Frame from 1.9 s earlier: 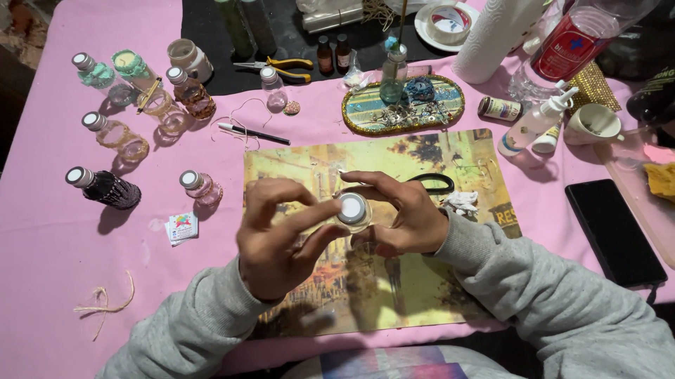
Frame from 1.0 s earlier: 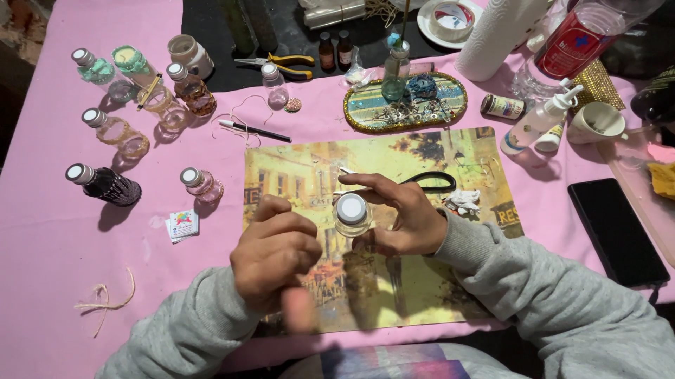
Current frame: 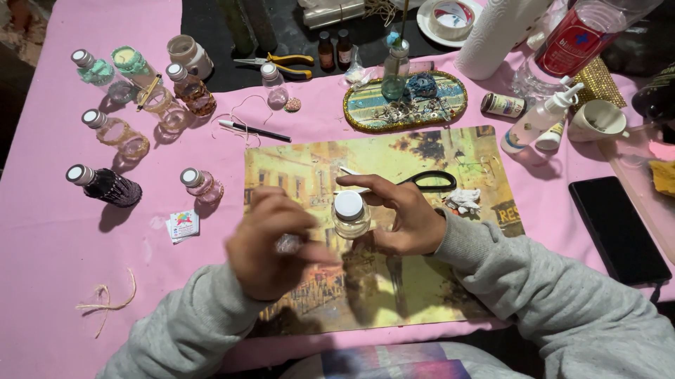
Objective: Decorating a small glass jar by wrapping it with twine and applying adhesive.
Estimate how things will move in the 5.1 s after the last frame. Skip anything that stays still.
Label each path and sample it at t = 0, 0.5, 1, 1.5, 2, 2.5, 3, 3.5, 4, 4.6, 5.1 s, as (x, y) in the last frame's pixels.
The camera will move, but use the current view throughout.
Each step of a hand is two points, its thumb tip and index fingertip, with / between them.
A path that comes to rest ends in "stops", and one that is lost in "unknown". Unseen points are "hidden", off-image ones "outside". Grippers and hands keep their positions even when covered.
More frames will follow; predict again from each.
small clear glass jar with silver cap and twine: (351, 214) (351, 218) (351, 218) (349, 218) (349, 219) (357, 197) (350, 202) (342, 201) (330, 201) (345, 221) (345, 219)
left hand: (316, 235)/(302, 214) (337, 225)/(341, 217) (336, 223)/(343, 216) (336, 223)/(345, 213) (334, 219)/(337, 214) (345, 241)/(320, 190) (358, 231)/(339, 162) (354, 239)/(335, 161) (359, 234)/(305, 172) (364, 242)/(326, 199) (364, 245)/(328, 195)
right hand: (361, 236)/(341, 178) (361, 236)/(341, 179) (358, 241)/(340, 182) (359, 242)/(339, 180) (361, 240)/(338, 182) (363, 235)/(342, 175) (360, 239)/(340, 188) (362, 226)/(337, 185) (406, 175)/(401, 201) (371, 267)/(385, 254) (370, 269)/(380, 250)

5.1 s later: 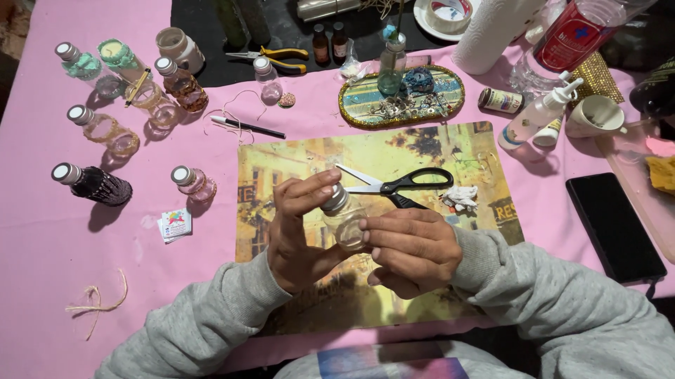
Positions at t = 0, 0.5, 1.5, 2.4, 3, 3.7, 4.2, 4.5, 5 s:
left hand: (363, 243)/(327, 193) (364, 240)/(333, 195) (365, 241)/(336, 198) (364, 238)/(335, 198) (360, 234)/(337, 198) (363, 235)/(334, 198) (372, 250)/(324, 202) (371, 264)/(327, 198) (366, 243)/(333, 206)
right hand: (370, 268)/(380, 249) (365, 268)/(373, 246) (383, 252)/(386, 244) (381, 231)/(370, 227) (378, 235)/(366, 228) (371, 233)/(362, 225) (394, 208)/(388, 205) (391, 243)/(390, 238) (378, 237)/(368, 230)

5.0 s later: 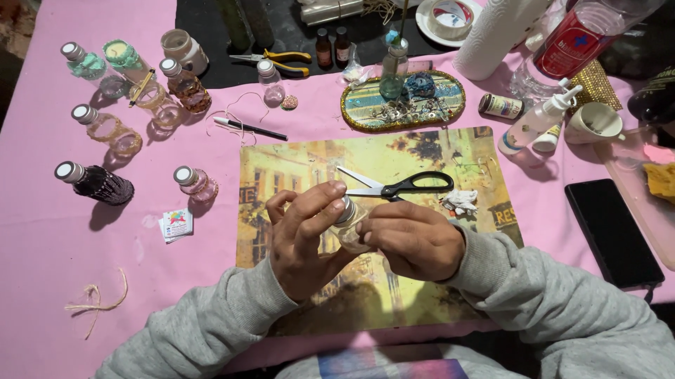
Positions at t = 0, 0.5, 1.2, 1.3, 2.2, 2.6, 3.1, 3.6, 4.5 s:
small clear glass jar with silver cap and twine: (353, 224) (351, 224) (343, 231) (339, 228) (344, 229) (351, 230) stops
left hand: (370, 244)/(339, 207) (369, 241)/(339, 204) (368, 279)/(320, 201) (363, 281)/(315, 195) (364, 276)/(324, 195) (368, 268)/(331, 203) (360, 266)/(333, 195) (369, 270)/(341, 197) (369, 270)/(343, 194)
right hand: (382, 238)/(372, 231) (380, 237)/(366, 230) (374, 265)/(359, 226) (384, 259)/(368, 224) (375, 261)/(372, 228) (380, 274)/(366, 231) (363, 277)/(355, 228) (372, 263)/(365, 224) (364, 242)/(365, 222)

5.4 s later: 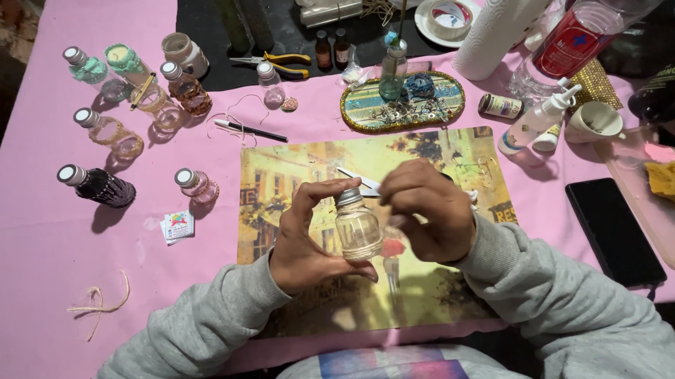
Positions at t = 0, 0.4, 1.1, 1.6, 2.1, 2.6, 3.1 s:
left hand: (371, 278)/(345, 187) (373, 279)/(351, 189) (373, 279)/(350, 190) (373, 277)/(350, 188) (375, 265)/(345, 186) (371, 260)/(346, 190) (372, 248)/(345, 189)
right hand: (389, 215)/(394, 210) (390, 257)/(381, 232) (389, 254)/(378, 230) (400, 242)/(383, 229) (379, 234)/(367, 220) (372, 239)/(361, 216) (399, 210)/(387, 213)

